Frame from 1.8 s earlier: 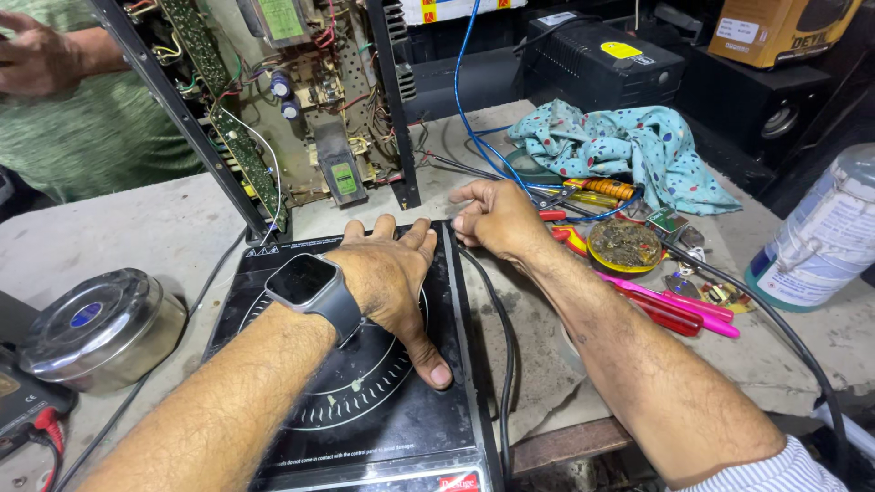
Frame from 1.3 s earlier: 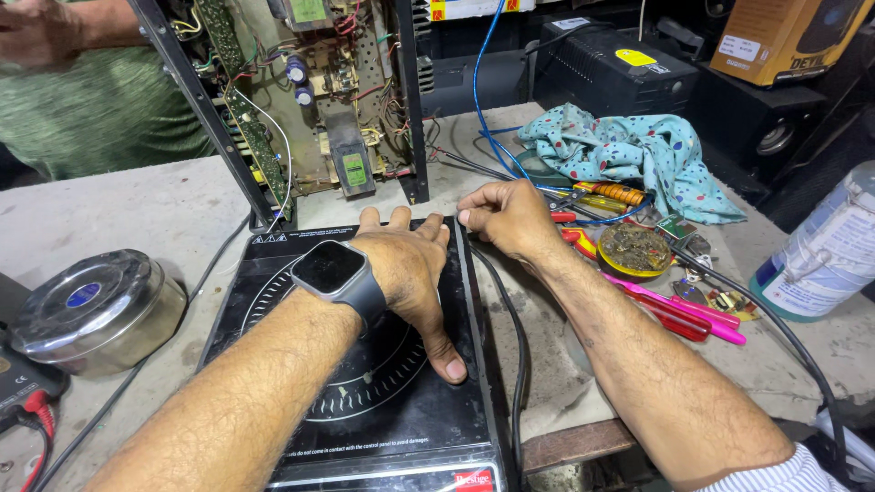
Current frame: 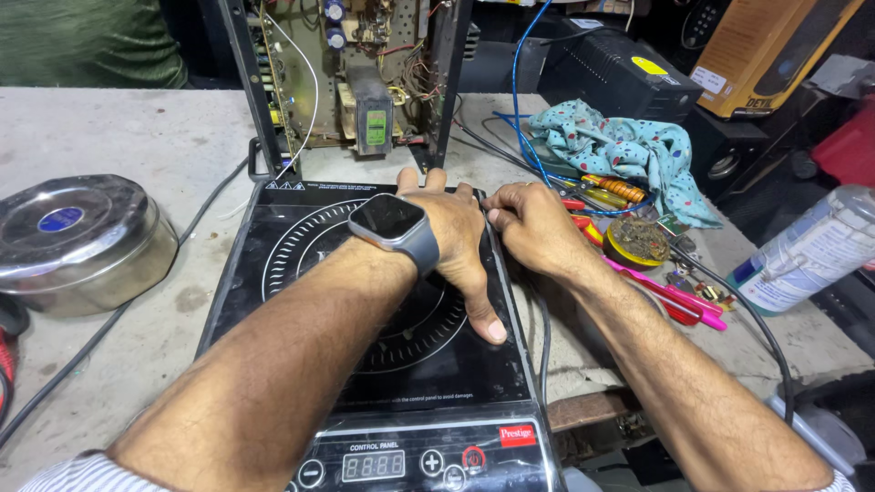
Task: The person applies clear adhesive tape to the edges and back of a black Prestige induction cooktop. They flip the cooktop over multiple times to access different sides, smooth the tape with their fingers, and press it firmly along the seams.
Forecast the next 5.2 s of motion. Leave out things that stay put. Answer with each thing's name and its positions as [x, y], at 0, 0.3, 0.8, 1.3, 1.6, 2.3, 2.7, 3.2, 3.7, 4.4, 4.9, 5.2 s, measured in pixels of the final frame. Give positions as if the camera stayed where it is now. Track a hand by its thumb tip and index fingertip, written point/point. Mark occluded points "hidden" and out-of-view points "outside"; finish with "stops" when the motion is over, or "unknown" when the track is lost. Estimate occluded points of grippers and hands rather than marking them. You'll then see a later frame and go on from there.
left hand: [485, 347]/[463, 234] [489, 343]/[467, 233] [488, 339]/[469, 226] [495, 334]/[469, 219] [496, 333]/[469, 221] [484, 341]/[457, 215] [478, 342]/[461, 203] [478, 342]/[460, 207] [478, 341]/[458, 204] [485, 340]/[452, 239] [487, 342]/[451, 251] [489, 341]/[453, 244]
right hand: [492, 215]/[487, 212] [497, 227]/[491, 219] [509, 246]/[503, 233] [520, 276]/[513, 266] [527, 299]/[520, 281] [521, 218]/[520, 225] [490, 200]/[484, 215] [487, 212]/[486, 216] [496, 233]/[495, 230] [509, 251]/[501, 242] [523, 268]/[511, 263] [529, 288]/[518, 282]

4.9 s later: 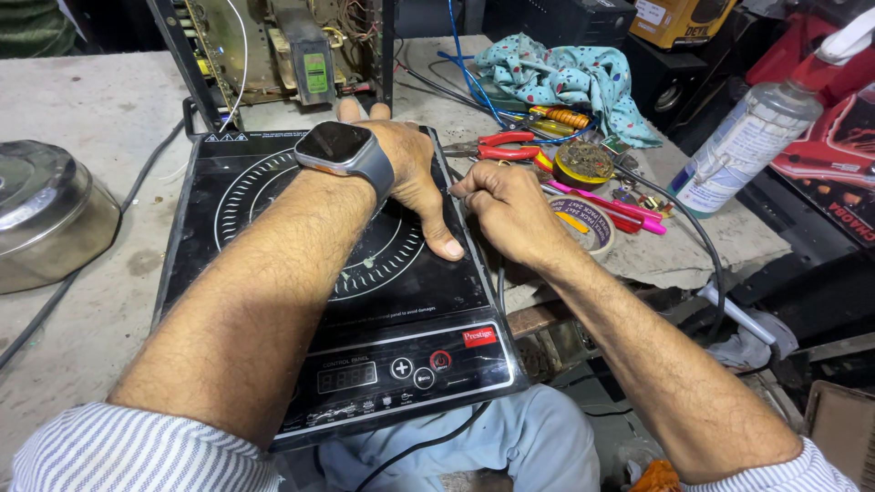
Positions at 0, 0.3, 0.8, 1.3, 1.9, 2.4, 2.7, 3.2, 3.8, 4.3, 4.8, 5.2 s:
left hand: [446, 266]/[404, 189] [448, 265]/[406, 182] [448, 263]/[405, 175] [445, 263]/[403, 171] [445, 264]/[405, 175] [440, 264]/[407, 162] [440, 264]/[402, 163] [439, 264]/[398, 163] [440, 260]/[399, 160] [439, 263]/[405, 142] [435, 265]/[403, 146] [440, 263]/[399, 161]
right hand: [475, 197]/[465, 195] [482, 214]/[472, 211] [490, 245]/[482, 240] [500, 281]/[486, 269] [514, 332]/[500, 313] [472, 192]/[463, 180] [460, 202]/[454, 195] [477, 198]/[463, 204] [461, 190]/[463, 194] [465, 126]/[470, 149] [458, 181]/[453, 175] [457, 180]/[450, 178]

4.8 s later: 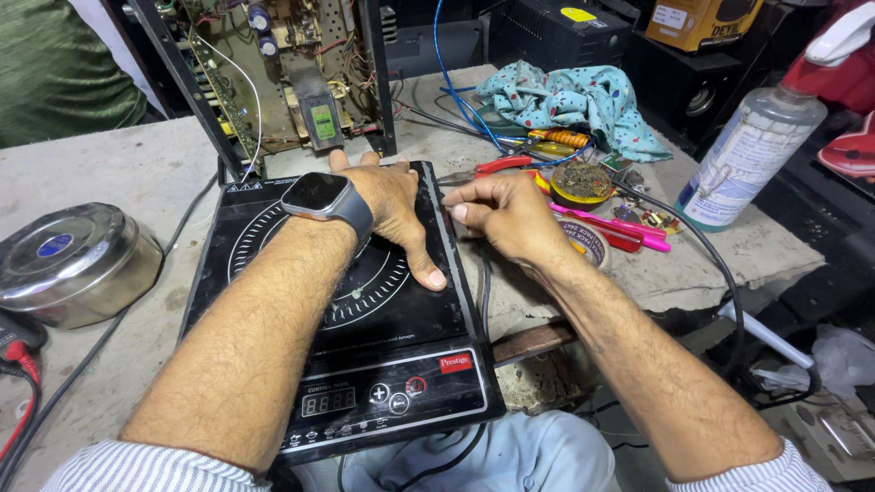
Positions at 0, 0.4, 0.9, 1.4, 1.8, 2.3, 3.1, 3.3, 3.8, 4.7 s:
left hand: [431, 292]/[405, 180] [434, 290]/[401, 194] [437, 291]/[403, 202] [437, 287]/[415, 190] [437, 289]/[411, 198] [438, 289]/[407, 198] [446, 288]/[409, 196] [444, 283]/[408, 194] [446, 289]/[411, 208] [439, 291]/[403, 218]
right hand: [454, 210]/[449, 204] [455, 209]/[449, 207] [459, 205]/[475, 167] [460, 213]/[461, 175] [475, 213]/[466, 172] [481, 221]/[458, 174] [494, 236]/[475, 205] [501, 239]/[479, 211] [510, 264]/[485, 236] [495, 249]/[476, 223]

